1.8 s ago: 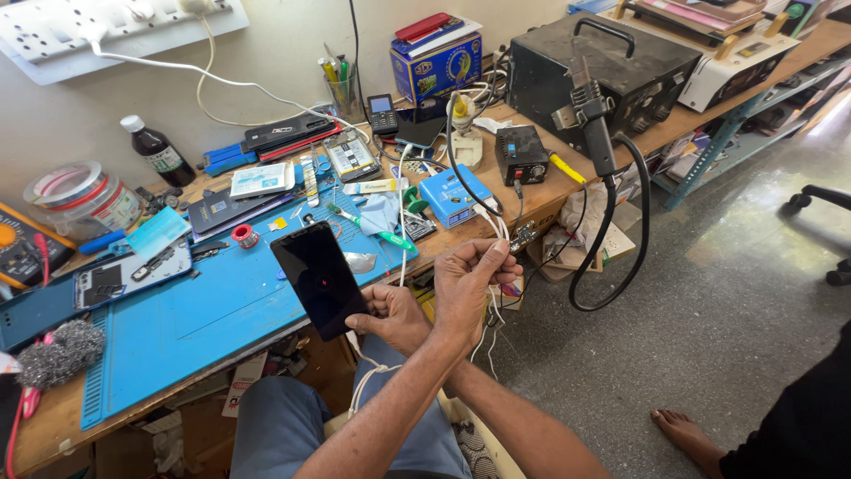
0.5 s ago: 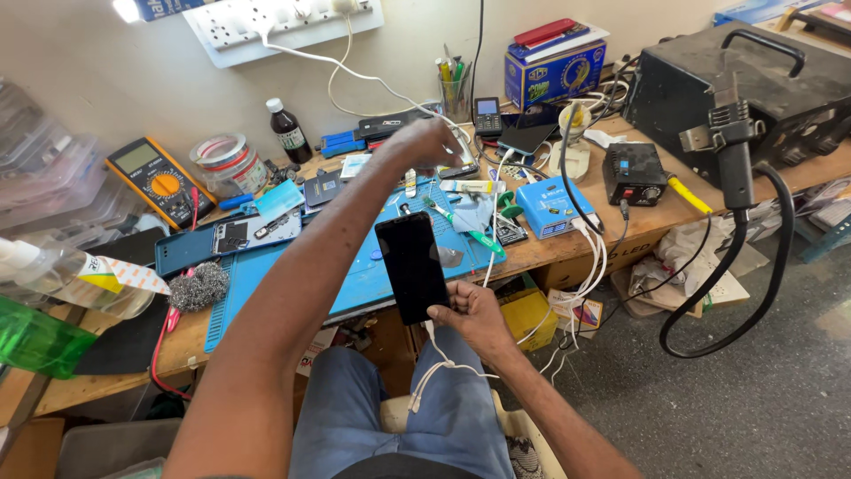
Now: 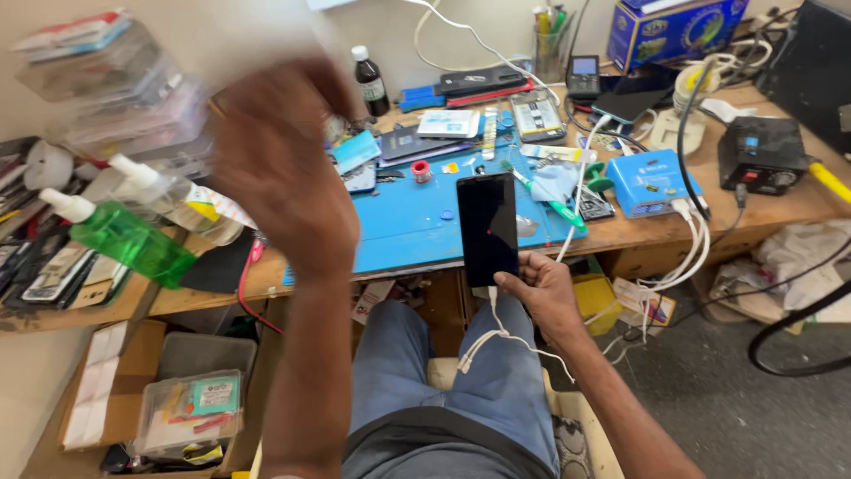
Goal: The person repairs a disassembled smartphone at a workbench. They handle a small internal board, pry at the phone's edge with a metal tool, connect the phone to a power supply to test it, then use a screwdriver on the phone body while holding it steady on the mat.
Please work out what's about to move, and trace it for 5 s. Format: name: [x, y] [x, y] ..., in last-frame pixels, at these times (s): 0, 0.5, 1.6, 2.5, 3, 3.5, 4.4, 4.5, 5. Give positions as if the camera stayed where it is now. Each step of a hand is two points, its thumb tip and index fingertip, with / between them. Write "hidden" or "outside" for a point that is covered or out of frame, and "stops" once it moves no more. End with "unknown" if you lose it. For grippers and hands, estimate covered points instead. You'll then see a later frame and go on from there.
opened smartphone with exposed battery: [488, 229] [502, 223] [482, 231] [487, 230] [427, 279] [413, 271] stops
white multi-head charging cable: [497, 333] [496, 332] [501, 335] [498, 337] [546, 289] [495, 309] [487, 311] stops
left hand: [363, 116]/[357, 98] [477, 280]/[466, 256] [483, 284]/[481, 271] [478, 295]/[460, 257] [479, 310]/[473, 292] [464, 297]/[451, 275] [461, 306]/[447, 281] stops
right hand: [494, 275]/[497, 261] [506, 278]/[509, 264] [494, 280]/[497, 266] [497, 283]/[500, 266] [485, 312]/[483, 285] [488, 311]/[483, 285] [475, 312]/[477, 293] stops

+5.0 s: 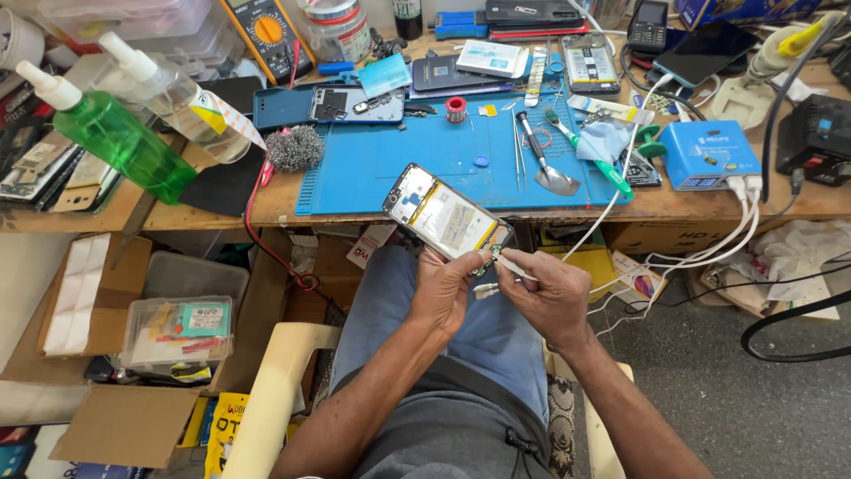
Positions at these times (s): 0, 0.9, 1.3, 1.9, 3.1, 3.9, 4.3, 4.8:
opened smartphone with exposed battery: [447, 218] [353, 172] [260, 170] [260, 170] [463, 173] [442, 156] [443, 158] [445, 145]
white multi-head charging cable: [516, 270] [527, 221] stops
black foam pad: [222, 185] [222, 185] [222, 185] [222, 185] [222, 185] [247, 144] [233, 153] [189, 69]
left hand: [483, 257]/[473, 229] [393, 188]/[379, 169] [318, 195]/[296, 172] [332, 190]/[284, 173] [242, 189]/[212, 161] [232, 167]/[235, 142] [198, 183]/[206, 170] [181, 132]/[184, 88]
right hand: [499, 267]/[507, 247] [538, 233]/[540, 215] [470, 191]/[479, 139] [526, 212]/[548, 181] [484, 212]/[499, 160] [459, 192]/[476, 145] [462, 196]/[479, 147] [462, 184]/[482, 141]

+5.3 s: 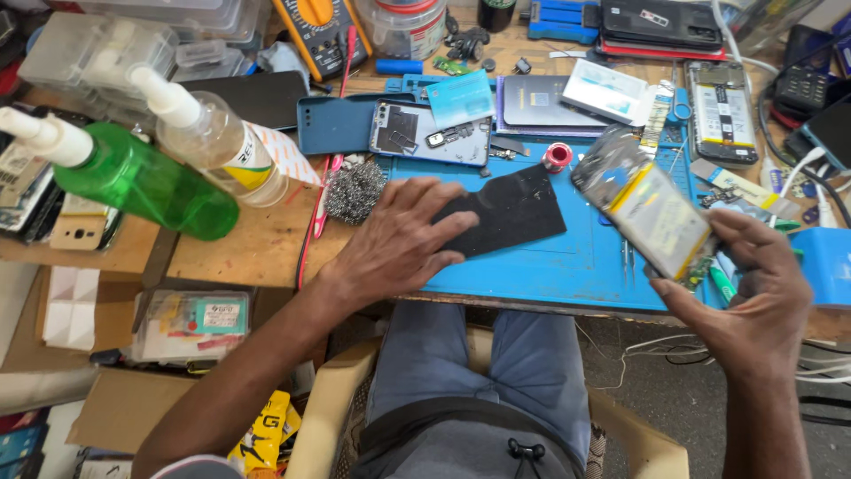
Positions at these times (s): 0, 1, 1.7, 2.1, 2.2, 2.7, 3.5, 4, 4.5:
opened smartphone with exposed battery: [646, 209] [487, 219] [516, 236] [518, 233] [519, 234] [521, 232] [514, 230] stops
black foam pad: [505, 212] [485, 247] [548, 268] stops
left hand: [452, 260]/[475, 224] [438, 261]/[430, 184] [484, 297]/[505, 210] [504, 316]/[509, 232] [506, 313]/[510, 231] [504, 263]/[515, 212] [466, 212]/[460, 172] [449, 211]/[440, 172] [423, 181]/[416, 156]
right hand: [657, 278]/[719, 213] [530, 257]/[522, 187] [549, 302]/[568, 231] [609, 297]/[643, 249] [620, 296]/[648, 257] [626, 253]/[639, 230] [586, 167]/[590, 159] [698, 204]/[702, 195] [623, 237]/[630, 230]

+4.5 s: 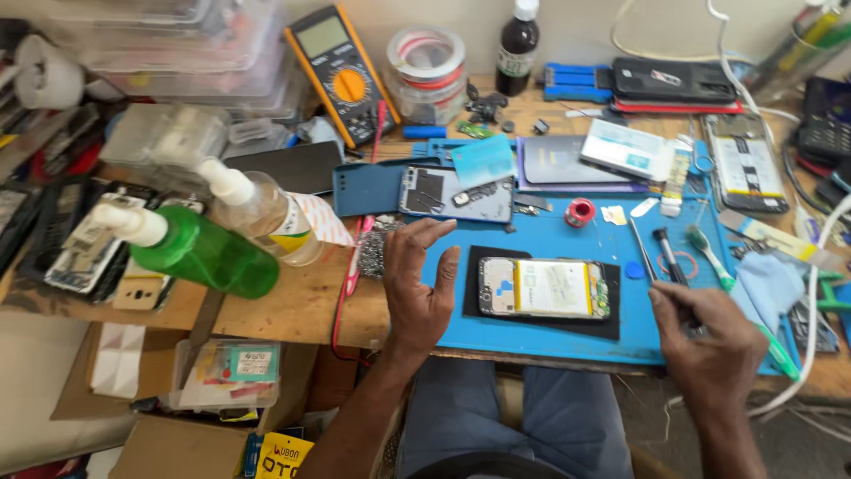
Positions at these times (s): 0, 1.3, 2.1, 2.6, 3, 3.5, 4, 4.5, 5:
opened smartphone with exposed battery: [543, 289] [543, 289] [570, 294] [567, 294] [553, 295] [558, 295] [572, 299] [550, 293] [550, 293]
small black phone speaker module: [475, 193] [574, 258] [639, 271] [626, 281] [618, 283] [625, 291] [637, 294] [618, 262] [609, 268]
left hand: [456, 245]/[448, 223] [531, 260]/[534, 258] [563, 299]/[577, 276] [567, 293]/[581, 274] [573, 269]/[575, 253] [570, 268]/[570, 255] [594, 290]/[595, 271] [589, 257]/[593, 252] [586, 244]/[590, 253]
right hand: [660, 293]/[667, 286] [620, 283]/[616, 260] [663, 254]/[657, 235] [641, 273]/[638, 248] [632, 274]/[625, 254] [640, 277]/[632, 257] [651, 273]/[646, 258] [649, 273]/[652, 251] [641, 286]/[642, 273]

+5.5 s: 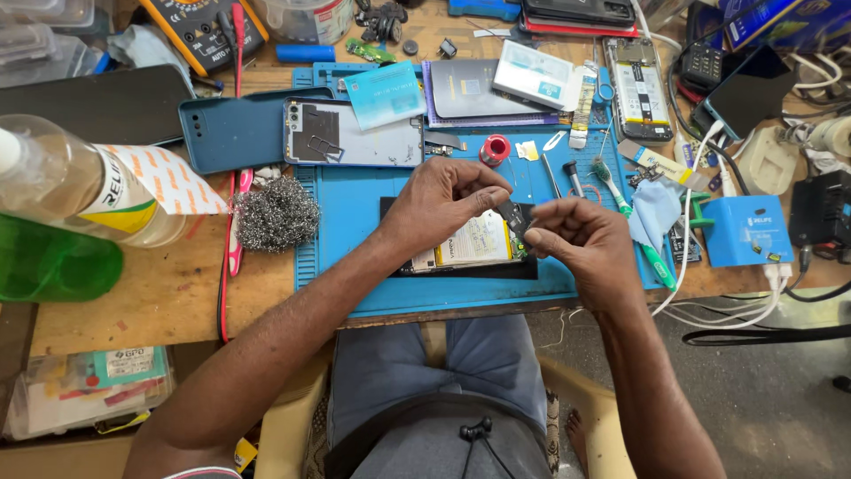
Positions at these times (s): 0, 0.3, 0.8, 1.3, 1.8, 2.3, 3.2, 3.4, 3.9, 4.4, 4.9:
opened smartphone with exposed battery: [468, 241] [471, 241] [475, 237] [479, 239] [479, 240] [478, 239] [489, 235] [493, 233] [465, 231] stops
small black phone speaker module: [513, 220] [536, 217] [525, 230] [525, 232] [524, 232] [522, 233] [523, 232] [526, 228] [522, 225] stops
left hand: [504, 194]/[506, 190] [490, 219]/[489, 181] [487, 245]/[479, 200] [490, 247]/[481, 202] [491, 246]/[489, 204] [491, 246]/[491, 205] [489, 269]/[493, 203] [490, 266]/[503, 197] [529, 195]/[525, 190] [527, 205]/[517, 195] [535, 201]/[524, 195]
right hand: [533, 235]/[534, 217] [557, 229]/[554, 212] [545, 242]/[541, 225] [543, 244]/[538, 229] [538, 248]/[538, 230] [535, 250]/[536, 233] [528, 240]/[534, 218] [532, 236]/[528, 218] [527, 230]/[521, 213] [517, 238]/[512, 225] [517, 224]/[506, 219]

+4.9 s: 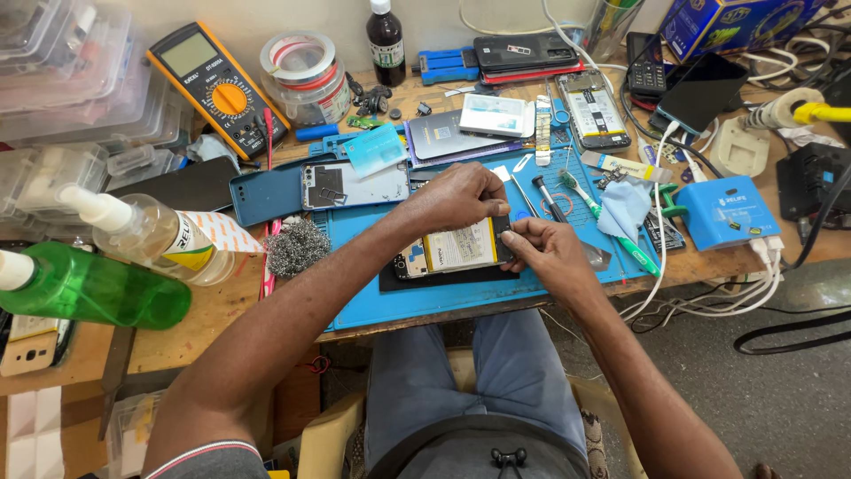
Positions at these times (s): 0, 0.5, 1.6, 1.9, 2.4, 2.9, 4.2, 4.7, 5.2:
black and silver precision screwdriver: [549, 201] [549, 201] [437, 141] [431, 143] [430, 145] [436, 145] [528, 171] [547, 213] [567, 183]
left hand: [511, 212]/[503, 210] [497, 214]/[497, 208] [508, 305]/[494, 243] [508, 303]/[496, 244] [509, 304]/[496, 246] [509, 304]/[497, 244] [400, 231]/[398, 200] [447, 282]/[440, 245] [430, 287]/[418, 228]
right hand: [501, 236]/[494, 234] [581, 212]/[583, 203] [426, 152]/[442, 106] [422, 156]/[435, 112] [421, 157]/[433, 114] [424, 158]/[438, 113] [512, 182]/[553, 127] [542, 221]/[582, 169] [551, 193]/[608, 145]

